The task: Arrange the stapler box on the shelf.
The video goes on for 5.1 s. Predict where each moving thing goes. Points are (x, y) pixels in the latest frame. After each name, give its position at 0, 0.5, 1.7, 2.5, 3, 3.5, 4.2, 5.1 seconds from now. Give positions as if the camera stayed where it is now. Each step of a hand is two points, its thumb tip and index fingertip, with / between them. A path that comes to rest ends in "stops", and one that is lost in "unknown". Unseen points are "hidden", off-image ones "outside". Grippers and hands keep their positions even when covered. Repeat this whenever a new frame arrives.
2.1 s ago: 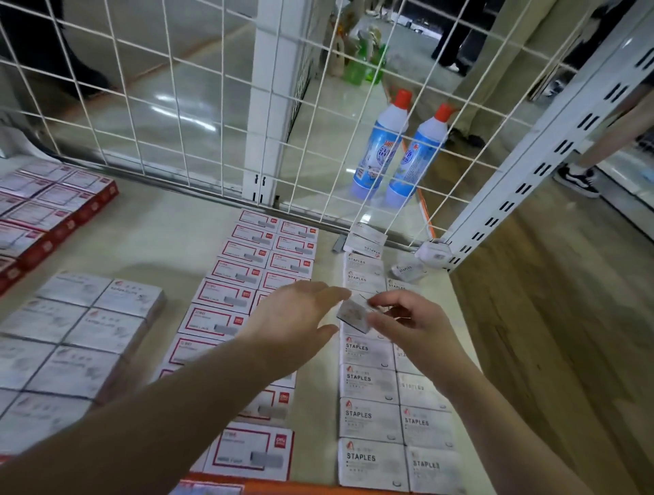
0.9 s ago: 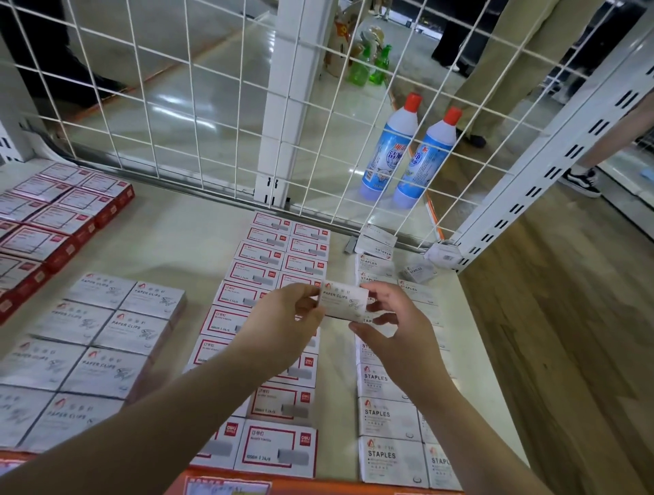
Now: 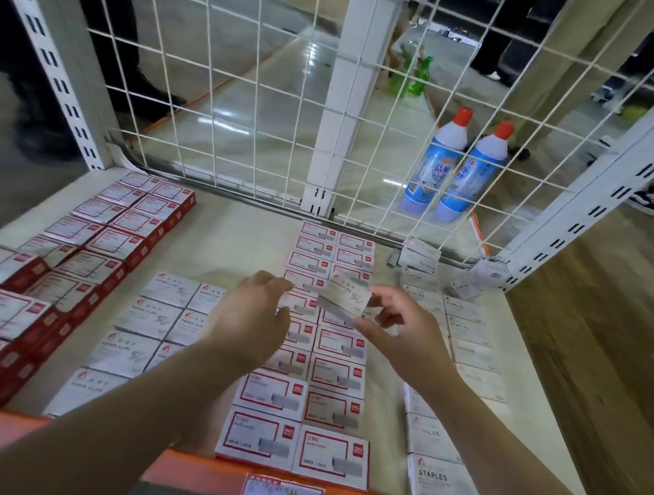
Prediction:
white paper clips box: (345, 296) (244, 267) (188, 265) stops
left hand: (289, 295)/(296, 268) (185, 296)/(201, 280) (187, 286)/(200, 276) (190, 283)/(211, 270) (242, 292)/(251, 287) (392, 330)/(401, 303) (460, 325)/(451, 307) (460, 323)/(450, 309)
right hand: (349, 315)/(356, 285) (259, 278)/(264, 247) (200, 266)/(201, 249) (196, 266)/(198, 250) (270, 268)/(267, 260) (412, 302)/(400, 297) (490, 292)/(490, 268) (492, 288)/(499, 279)

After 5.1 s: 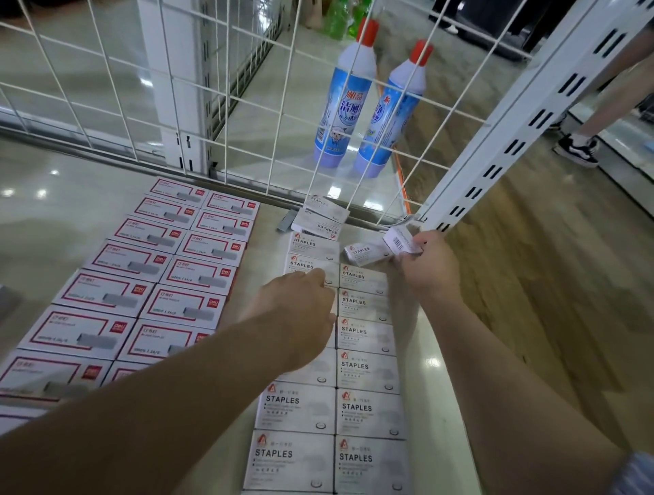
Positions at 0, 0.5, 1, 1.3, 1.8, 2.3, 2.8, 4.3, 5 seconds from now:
white paper clips box: (402, 241) (393, 241) (289, 286) (236, 308) (224, 300) (219, 323) (232, 279) (174, 279) (41, 237)
left hand: (345, 298)/(341, 280) (316, 302)/(319, 278) (222, 261)/(229, 255) (191, 263)/(187, 289) (169, 283)/(176, 276) (168, 305)/(187, 274) (177, 308)/(198, 283) (109, 273)/(134, 246) outside
right hand: (403, 251)/(413, 240) (404, 258)/(403, 256) (287, 310)/(281, 278) (226, 326)/(209, 294) (224, 338)/(230, 279) (205, 302)/(196, 280) (230, 282)/(221, 257) (157, 315)/(172, 264) (23, 246)/(42, 217)

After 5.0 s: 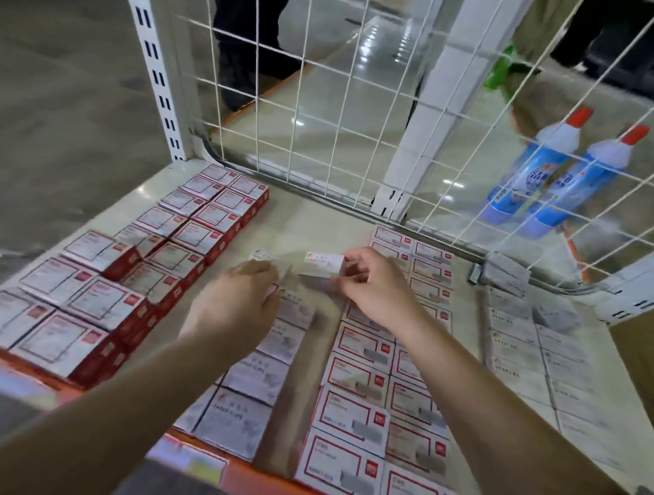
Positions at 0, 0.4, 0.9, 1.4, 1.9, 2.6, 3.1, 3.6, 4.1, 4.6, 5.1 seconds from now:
white paper clips box: (322, 267) (317, 271) (307, 281) (300, 282) stops
white staples box: (555, 313) (555, 313) (555, 313) (555, 313) (555, 313) (555, 313) (556, 316) (570, 312) (582, 327) (574, 358) (584, 356)
left hand: (276, 283)/(279, 271) (278, 281)/(278, 274) (283, 280)/(289, 263) (285, 278)/(296, 260) (356, 296)/(365, 282) (548, 378)/(544, 332) (563, 378)/(558, 337) (562, 381)/(557, 339) (533, 336)/(523, 323) (538, 356)/(534, 336) (543, 361)/(539, 330)
right hand: (328, 276)/(333, 255) (324, 269)/(327, 251) (311, 280)/(307, 257) (320, 275)/(316, 253) (438, 306)/(427, 288) (588, 332)/(576, 313) (570, 310)/(556, 300) (577, 326)/(595, 339) (583, 345)/(592, 326) (580, 376)/(595, 344) (588, 377)/(600, 351)

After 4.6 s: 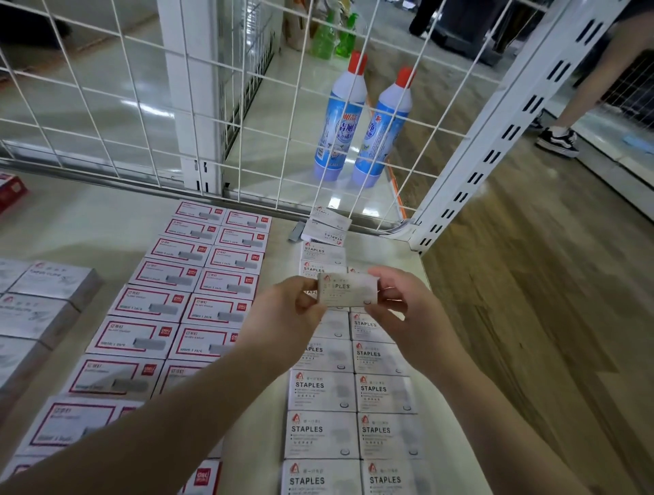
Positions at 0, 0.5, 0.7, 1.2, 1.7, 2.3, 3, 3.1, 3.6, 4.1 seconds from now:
white staples box: (347, 289) (365, 285) (380, 274) (369, 255) (366, 258) (366, 259) hidden hidden hidden hidden
left hand: (324, 296)/(326, 278) (333, 300)/(334, 271) (347, 303)/(347, 269) (360, 291)/(356, 274) (360, 294)/(355, 277) (360, 293)/(357, 275) (323, 277)/(321, 255) stops
right hand: (363, 304)/(360, 272) (379, 303)/(378, 277) (391, 290)/(389, 275) (385, 265)/(382, 241) (379, 266)/(373, 260) (372, 258)/(361, 253) (340, 236)/(346, 223) (332, 238)/(340, 223) (328, 233)/(329, 220) (323, 235)/(328, 223)

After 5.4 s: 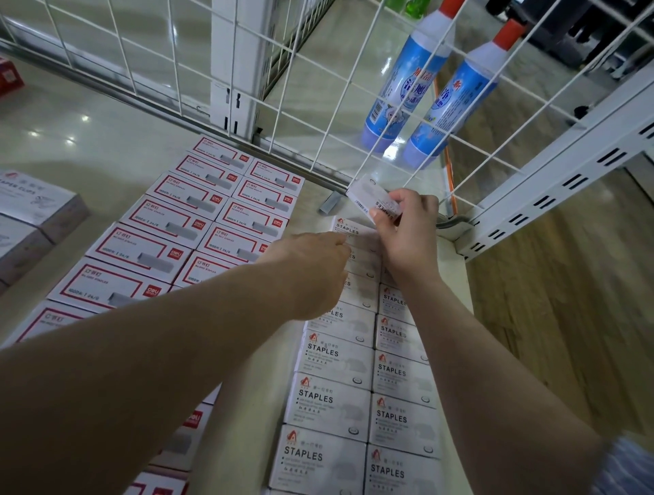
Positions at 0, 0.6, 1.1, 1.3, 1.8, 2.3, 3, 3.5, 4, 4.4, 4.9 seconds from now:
white staples box: (373, 200) (380, 258) (384, 279) (373, 292) (357, 314) (352, 304) (335, 306) (350, 310) (371, 287) (422, 249) (412, 230)
left hand: (351, 265)/(354, 235) (352, 273)/(348, 261) (342, 285)/(341, 278) (338, 270)/(337, 249) (327, 285)/(335, 290) (322, 284)/(331, 274) (300, 291)/(306, 284) (309, 304)/(317, 289) (329, 284)/(333, 255) (359, 285)/(370, 251) (352, 269)/(355, 266)
right hand: (376, 206)/(389, 190) (381, 262)/(392, 246) (387, 294)/(399, 273) (378, 307)/(391, 266) (371, 326)/(384, 267) (335, 344)/(333, 325) (353, 341)/(368, 292) (372, 336)/(379, 295) (387, 319)/(396, 289) (432, 267)/(442, 246) (430, 243)/(435, 220)

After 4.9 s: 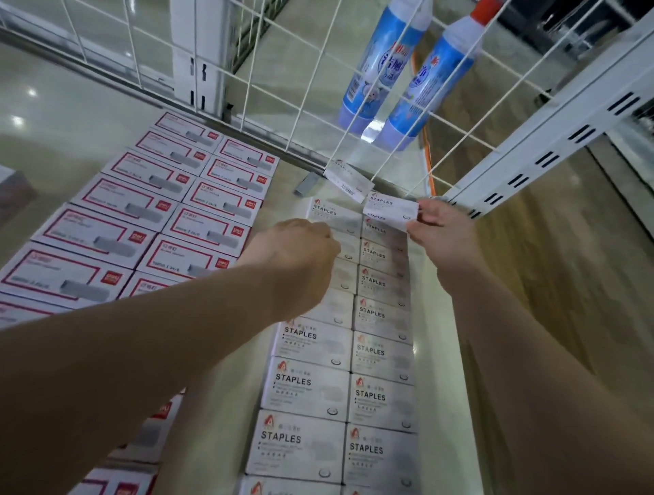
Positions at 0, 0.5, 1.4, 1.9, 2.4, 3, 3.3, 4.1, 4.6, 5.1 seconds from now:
white staples box: (347, 181) (347, 181) (347, 181) (347, 181) (346, 178) (355, 175) (362, 201) (281, 279) (290, 270) (340, 234)
left hand: (329, 250)/(333, 248) (336, 253)/(339, 245) (339, 255)/(341, 242) (340, 247)/(344, 232) (342, 243)/(340, 233) (341, 253)/(347, 228) (326, 259)/(338, 239) (265, 238)/(277, 239) (264, 263)/(278, 237) (301, 244)/(309, 216)
right hand: (408, 224)/(413, 201) (394, 216)/(406, 204) (396, 219)/(393, 215) (388, 210)/(394, 197) (351, 193)/(359, 191) (363, 178)/(377, 168) (369, 208)/(389, 194) (317, 298)/(327, 247) (319, 300)/(331, 261) (358, 260)/(368, 232)

